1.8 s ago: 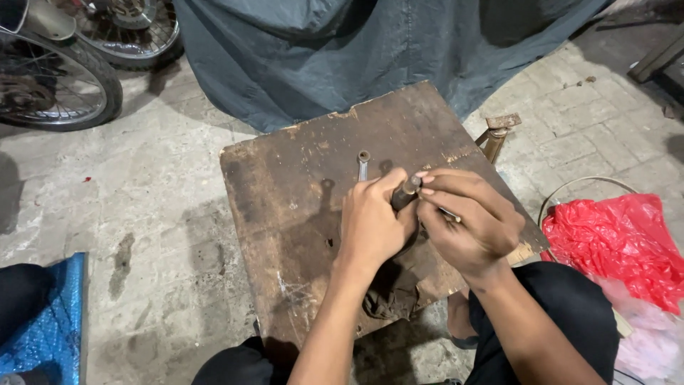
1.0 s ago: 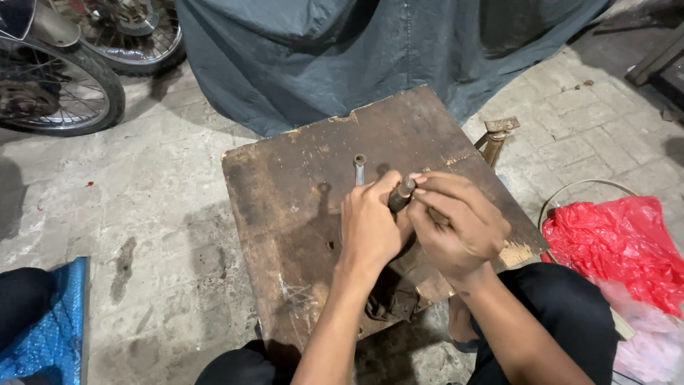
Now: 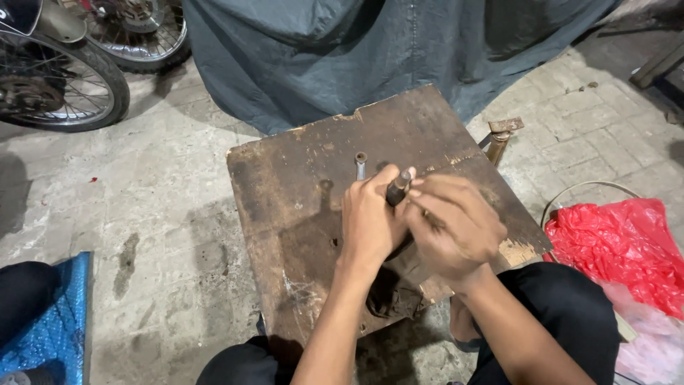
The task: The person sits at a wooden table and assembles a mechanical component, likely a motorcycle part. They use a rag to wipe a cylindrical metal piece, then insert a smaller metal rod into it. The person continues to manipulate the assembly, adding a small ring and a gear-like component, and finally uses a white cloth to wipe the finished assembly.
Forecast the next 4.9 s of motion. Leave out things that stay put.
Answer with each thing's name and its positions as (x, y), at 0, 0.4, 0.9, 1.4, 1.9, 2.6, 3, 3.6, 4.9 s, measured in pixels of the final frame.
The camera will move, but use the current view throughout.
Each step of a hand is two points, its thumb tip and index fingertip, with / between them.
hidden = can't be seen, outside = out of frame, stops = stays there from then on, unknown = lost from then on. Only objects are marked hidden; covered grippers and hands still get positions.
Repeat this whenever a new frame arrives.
left hand: (413, 183)/(399, 198) (420, 182)/(401, 202) (421, 180)/(403, 203) (416, 181)/(401, 204) (424, 192)/(405, 209) (408, 194)/(400, 200) (404, 184)/(398, 193) (408, 183)/(404, 194) (415, 191)/(406, 200)
right hand: (412, 183)/(411, 192) (419, 181)/(418, 190) (421, 182)/(418, 190) (420, 180)/(416, 192) (431, 176)/(424, 191) (421, 172)/(421, 164) (412, 169)/(416, 161) (407, 178)/(413, 168) (423, 176)/(429, 177)

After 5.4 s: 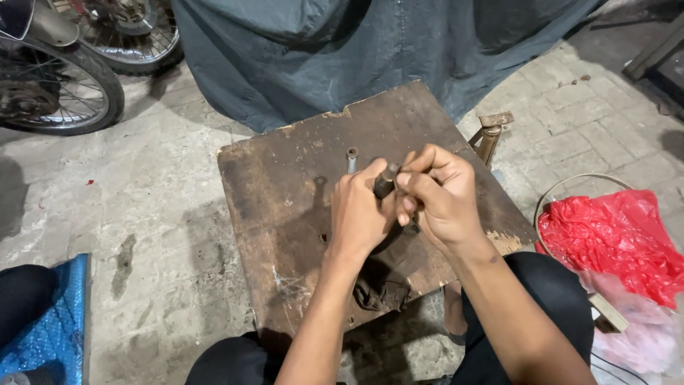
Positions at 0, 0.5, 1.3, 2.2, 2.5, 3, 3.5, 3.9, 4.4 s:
right hand: (399, 173)/(408, 177) (401, 160)/(407, 161) (406, 164)/(414, 165) (403, 164)/(410, 164) (403, 167)/(410, 166) (407, 155)/(411, 156) (416, 161)/(419, 160) (409, 166)/(415, 166) (398, 171)/(405, 169)

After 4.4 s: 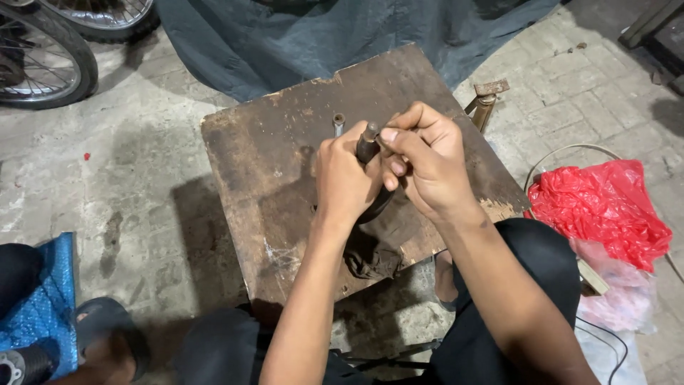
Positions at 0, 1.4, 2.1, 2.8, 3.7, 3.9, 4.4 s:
left hand: (377, 141)/(372, 160) (383, 146)/(375, 161) (393, 146)/(383, 158) (389, 151)/(378, 162) (389, 150)/(377, 161) (392, 151)/(379, 161) (380, 147)/(375, 163)

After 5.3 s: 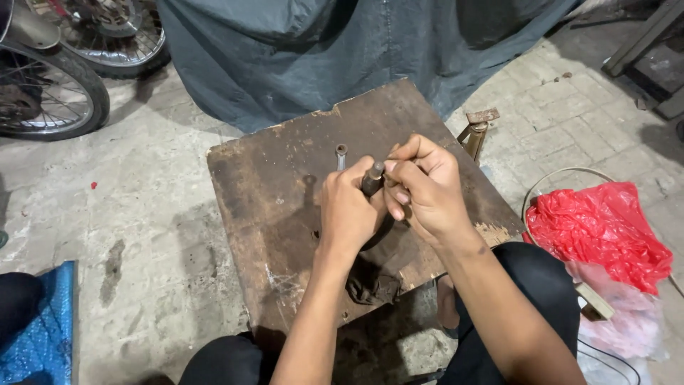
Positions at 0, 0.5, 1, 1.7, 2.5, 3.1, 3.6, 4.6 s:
right hand: (386, 164)/(393, 163) (386, 160)/(390, 160) (389, 162)/(395, 161) (391, 163)/(394, 161) (388, 158)/(391, 155) (386, 166)/(391, 160) (393, 173)/(398, 169) (373, 179)/(383, 171)

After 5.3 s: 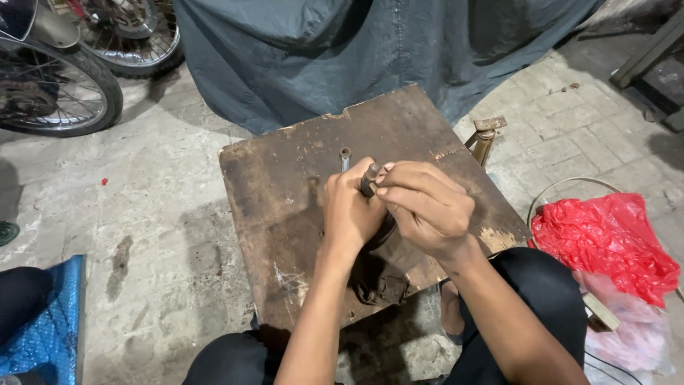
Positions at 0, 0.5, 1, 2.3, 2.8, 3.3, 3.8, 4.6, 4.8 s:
metal crankshaft with connecting rod: (367, 188) (368, 185) (365, 187) (378, 189) (380, 196) stops
small thin metal ring: (374, 185) (380, 177) (380, 182) (396, 172) (396, 179) hidden hidden (397, 181) (401, 179)
left hand: (383, 175)/(375, 191) (382, 176)/(375, 191) (381, 190)/(379, 187) (400, 187)/(383, 192) (392, 190)/(382, 197) (397, 195)/(386, 199) (388, 190)/(378, 198) stops
right hand: (379, 178)/(380, 195) (391, 178)/(387, 185) (380, 189)/(383, 185) (398, 177)/(400, 169) (399, 180)/(403, 178) (399, 172)/(404, 173) (394, 184)/(404, 184) (399, 179)/(410, 180) (408, 175)/(417, 174)

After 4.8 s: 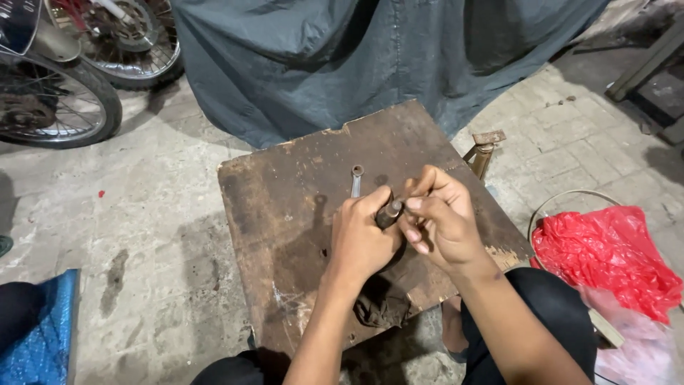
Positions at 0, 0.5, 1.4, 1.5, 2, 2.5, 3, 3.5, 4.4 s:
metal crankshaft with connecting rod: (385, 217) (375, 217) (367, 217) (367, 218) (369, 219) (367, 222) (362, 229) (357, 234) (363, 229)
small thin metal ring: (404, 203) (421, 213) (412, 215) (413, 215) (418, 218) (414, 212) (405, 199) (378, 224) (379, 223)
left hand: (395, 215)/(385, 222) (396, 198)/(380, 221) (388, 193)/(370, 223) (390, 192)/(371, 222) (392, 192)/(371, 222) (391, 193)/(370, 224) (383, 205)/(370, 214) (356, 192)/(361, 188) (379, 192)/(373, 189)
right hand: (411, 199)/(419, 198) (429, 212)/(420, 185) (410, 221)/(413, 188) (409, 220)/(414, 190) (415, 219)/(420, 190) (417, 215)/(414, 197) (408, 198)/(406, 196) (387, 230)/(382, 220) (384, 224)/(383, 234)

